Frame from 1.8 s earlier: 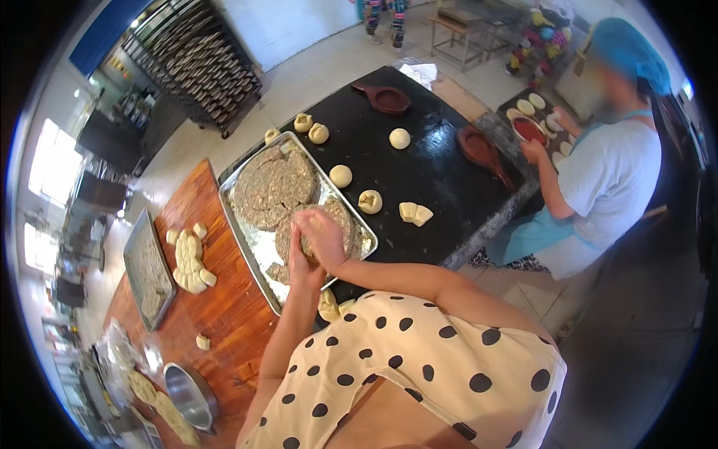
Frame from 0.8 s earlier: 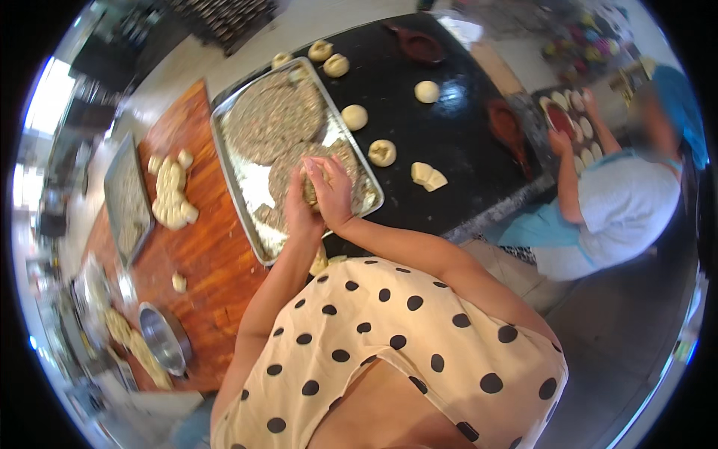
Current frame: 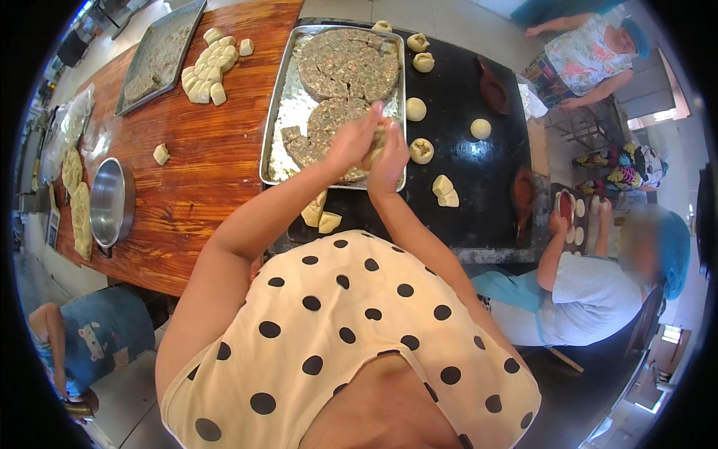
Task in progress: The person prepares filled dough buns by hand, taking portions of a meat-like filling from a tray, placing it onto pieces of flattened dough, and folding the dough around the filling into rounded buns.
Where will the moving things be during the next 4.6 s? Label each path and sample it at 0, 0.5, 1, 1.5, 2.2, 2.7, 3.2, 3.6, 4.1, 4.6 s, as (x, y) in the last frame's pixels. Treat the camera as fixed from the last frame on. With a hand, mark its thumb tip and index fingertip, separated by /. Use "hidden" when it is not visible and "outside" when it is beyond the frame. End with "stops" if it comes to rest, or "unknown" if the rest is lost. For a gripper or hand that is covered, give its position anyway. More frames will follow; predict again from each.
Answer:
filled dough bun: (374, 146) (365, 132) (393, 118) (385, 112) (382, 125) (400, 123) (385, 139) (384, 144) (391, 142) (385, 161)
left hand: (378, 109)/(378, 130) (361, 99)/(373, 112) (372, 92)/(398, 99) (372, 92)/(384, 99) (383, 106)/(394, 110) (382, 120)/(381, 113) (375, 115)/(391, 118) (384, 114)/(397, 120) (378, 110)/(396, 117) (376, 132)/(387, 139)
right hand: (393, 128)/(376, 123) (389, 113)/(376, 103) (427, 107)/(411, 97) (410, 100)/(399, 93) (391, 111)/(390, 100) (382, 115)/(385, 104) (416, 120)/(391, 111) (411, 129)/(395, 117) (399, 123)/(413, 106) (393, 139)/(392, 131)

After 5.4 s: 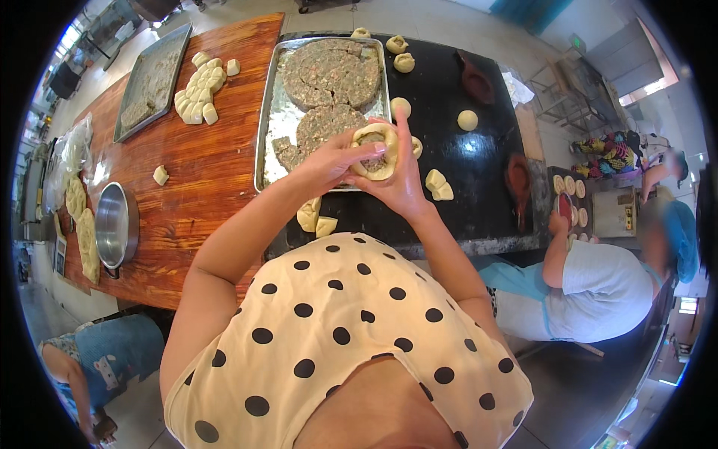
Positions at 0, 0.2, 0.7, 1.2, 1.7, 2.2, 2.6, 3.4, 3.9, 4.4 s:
filled dough bun: (375, 150) (378, 151) (389, 165) (398, 162) (406, 157) (389, 163) (375, 165) (399, 173) (405, 154) (385, 148)
left hand: (380, 147)/(385, 139) (378, 139)/(389, 132) (399, 150)/(402, 130) (404, 124)/(414, 126) (380, 122)/(409, 130) (398, 159)/(404, 139) (381, 158)/(380, 129) (401, 140)/(407, 135) (368, 84)/(414, 98) (379, 112)/(405, 117)
right hand: (349, 177)/(397, 112) (351, 164)/(400, 121) (367, 168)/(389, 130) (408, 131)/(431, 100) (370, 160)/(412, 121) (361, 178)/(394, 116) (361, 186)/(386, 120) (400, 146)/(404, 129) (402, 145)/(412, 137) (391, 128)/(396, 119)

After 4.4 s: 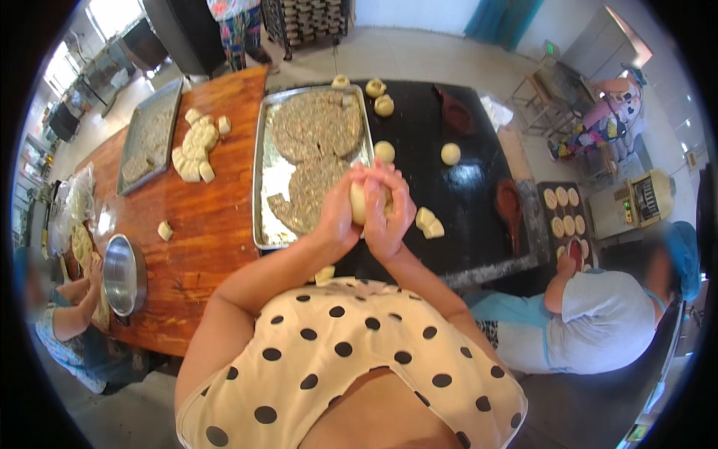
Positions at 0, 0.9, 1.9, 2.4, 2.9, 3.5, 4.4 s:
filled dough bun: (366, 201) (356, 217) (397, 248) (400, 245) (408, 231) (418, 210) (430, 173)
piece of pale dough: (433, 229) (433, 229) (433, 229) (433, 229) (433, 229) (430, 238) (425, 253)
left hand: (358, 167)/(383, 168) (350, 187)/(372, 188) (400, 215)/(411, 232) (394, 216)/(406, 221) (397, 191)/(423, 205) (376, 211)/(387, 220) (362, 262)/(363, 257)
right hand: (368, 183)/(371, 174) (390, 213)/(384, 190) (390, 248)/(428, 204) (409, 229)/(405, 218) (400, 225)/(415, 207) (438, 188)/(424, 186) (421, 253)/(428, 247)

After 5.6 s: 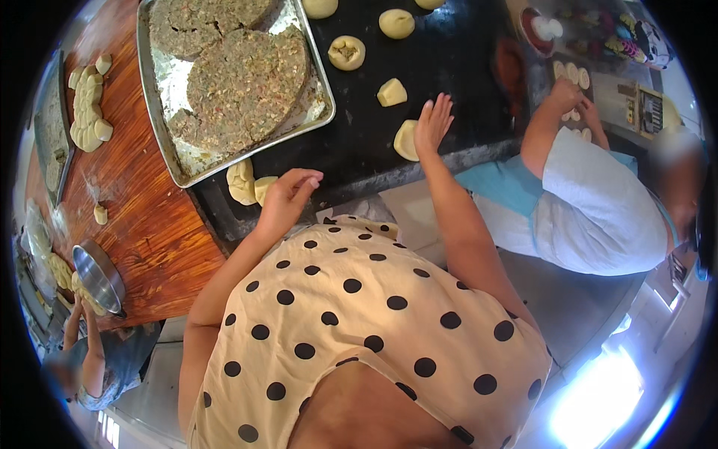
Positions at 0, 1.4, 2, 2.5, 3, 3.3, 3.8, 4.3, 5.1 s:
piece of pale dough: (408, 140) (394, 129) (405, 131) (300, 167) (216, 190) (202, 192) (181, 167) (178, 132) (267, 122)
chunk of brown filling: (183, 122) (183, 122) (183, 122) (183, 122) (194, 119) (199, 117) (145, 139) (170, 153) (246, 131)
left hand: (314, 180)/(319, 176) (296, 190)/(303, 189) (306, 186)/(311, 183) (245, 141)/(294, 139) (176, 200)/(192, 181) (165, 209)/(178, 191) (146, 184)/(157, 164) (159, 148)/(164, 142) (212, 117)/(239, 97)
right hand: (421, 101)/(438, 91) (408, 111)/(435, 101) (412, 127)/(423, 127) (291, 176)/(294, 158) (174, 120)/(185, 101) (193, 121)/(203, 103) (146, 148)/(151, 119) (174, 163)/(163, 133) (302, 82)/(255, 79)

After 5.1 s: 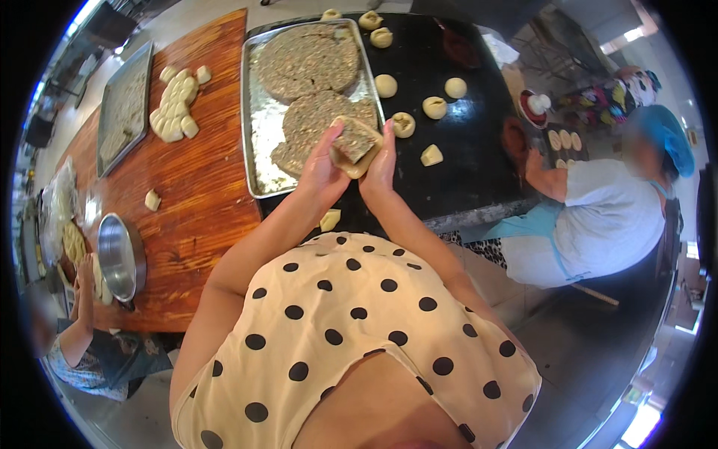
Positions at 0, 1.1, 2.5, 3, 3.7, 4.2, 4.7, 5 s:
piece of pale dough: (356, 152) (341, 151) (342, 132) (353, 130) (334, 130) (352, 130) (358, 125) (362, 122)
chunk of brown filling: (353, 143) (337, 150) (347, 137) (359, 127) (339, 130) (359, 129) (361, 121) (363, 117)
left hand: (336, 124)/(349, 122) (324, 126)/(332, 130) (337, 117)/(340, 114) (328, 106)/(350, 108) (324, 118)/(341, 117) (334, 90)/(354, 99) (338, 102)/(351, 96) (343, 97)/(356, 97)
right hand: (394, 121)/(357, 118) (356, 124)/(337, 121) (355, 118)/(351, 109) (367, 110)/(363, 107) (356, 114)/(352, 100) (381, 107)/(359, 100) (373, 104)/(360, 100) (402, 90)/(361, 89)

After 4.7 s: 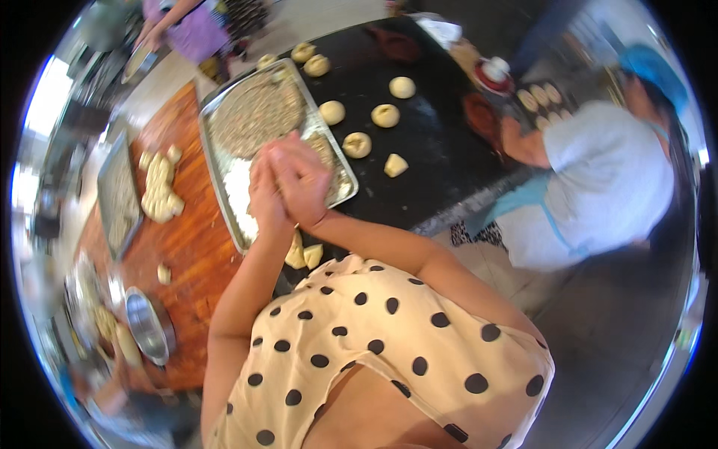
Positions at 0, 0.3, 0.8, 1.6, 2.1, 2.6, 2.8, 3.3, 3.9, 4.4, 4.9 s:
piece of pale dough: (285, 174) (285, 171) (282, 180) (283, 183) (295, 186) (301, 165) (293, 179) (298, 167) (305, 174) (299, 173) (312, 189)
chunk of brown filling: (283, 172) (281, 168) (281, 178) (278, 178) (283, 176) (289, 174) (291, 173) (301, 166) (307, 174) (302, 173) (315, 190)
left hand: (262, 160)/(275, 147) (260, 156)/(278, 147) (251, 152)/(280, 153) (254, 159)/(278, 151) (284, 145)/(297, 150) (274, 153)/(291, 147) (263, 143)/(296, 145) (285, 154)/(299, 147) (284, 164)/(304, 157) (292, 168)/(299, 155) (305, 181)/(314, 163)
right hand: (281, 155)/(271, 155) (303, 130)/(273, 143) (295, 141)/(278, 136) (287, 156)/(271, 144) (301, 161)/(293, 165) (289, 160)/(288, 148) (300, 151)/(284, 143) (306, 150)/(293, 147) (320, 154)/(299, 146) (316, 152)/(296, 149) (298, 214)/(317, 155)

